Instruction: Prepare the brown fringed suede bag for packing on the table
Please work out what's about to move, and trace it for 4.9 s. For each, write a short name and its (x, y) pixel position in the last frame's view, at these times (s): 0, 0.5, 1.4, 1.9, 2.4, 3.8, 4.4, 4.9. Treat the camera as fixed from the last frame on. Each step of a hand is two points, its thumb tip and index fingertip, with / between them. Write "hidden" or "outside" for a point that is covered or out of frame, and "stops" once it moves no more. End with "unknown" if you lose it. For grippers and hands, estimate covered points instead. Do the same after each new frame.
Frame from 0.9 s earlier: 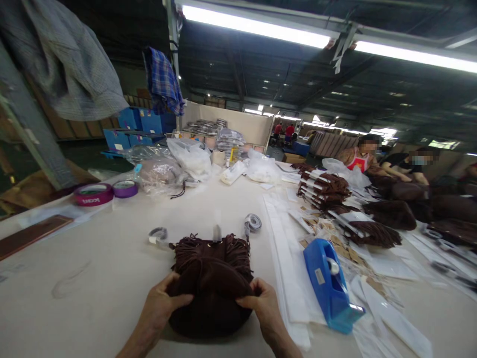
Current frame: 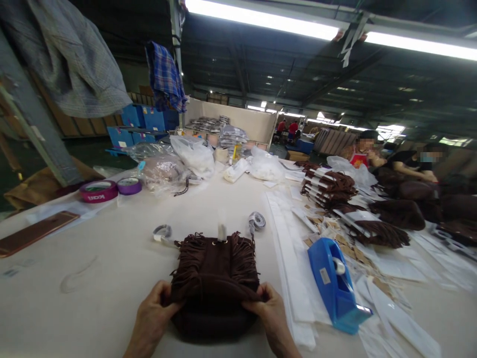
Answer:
brown fringed suede bag: (216, 286) (215, 285) (218, 283) (220, 278) (219, 272) stops
left hand: (183, 298)/(170, 296) (184, 298)/(180, 293) (178, 300)/(176, 302) (180, 291)/(172, 290) (176, 291)/(166, 296) (222, 290)/(236, 269) (214, 312)/(238, 292) (219, 279)/(227, 263)
right hand: (247, 303)/(259, 301) (251, 300)/(258, 299) (259, 303)/(264, 300) (259, 297)/(264, 294) (258, 296)/(262, 297) (255, 294)/(261, 296) (244, 294)/(237, 279) (225, 289)/(229, 269)

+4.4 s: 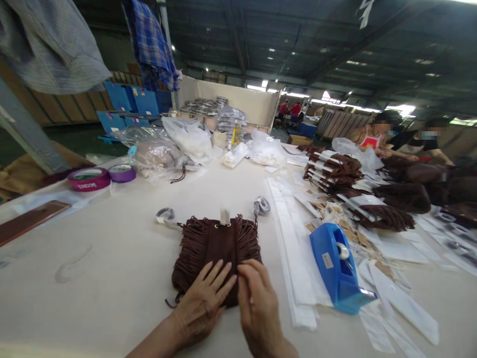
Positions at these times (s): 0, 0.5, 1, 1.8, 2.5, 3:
brown fringed suede bag: (218, 261) (219, 263) (221, 263) (221, 266) (222, 284) (226, 292)
left hand: (214, 301)/(238, 281) (218, 269)/(226, 252) (219, 274)/(227, 257) (222, 275)/(228, 253) (223, 313)/(229, 287) (225, 261)/(228, 243)
right hand: (244, 285)/(236, 270) (225, 278)/(228, 258) (198, 269)/(193, 251) (228, 246)/(234, 231) (234, 302)/(237, 279) (226, 311)/(235, 292)

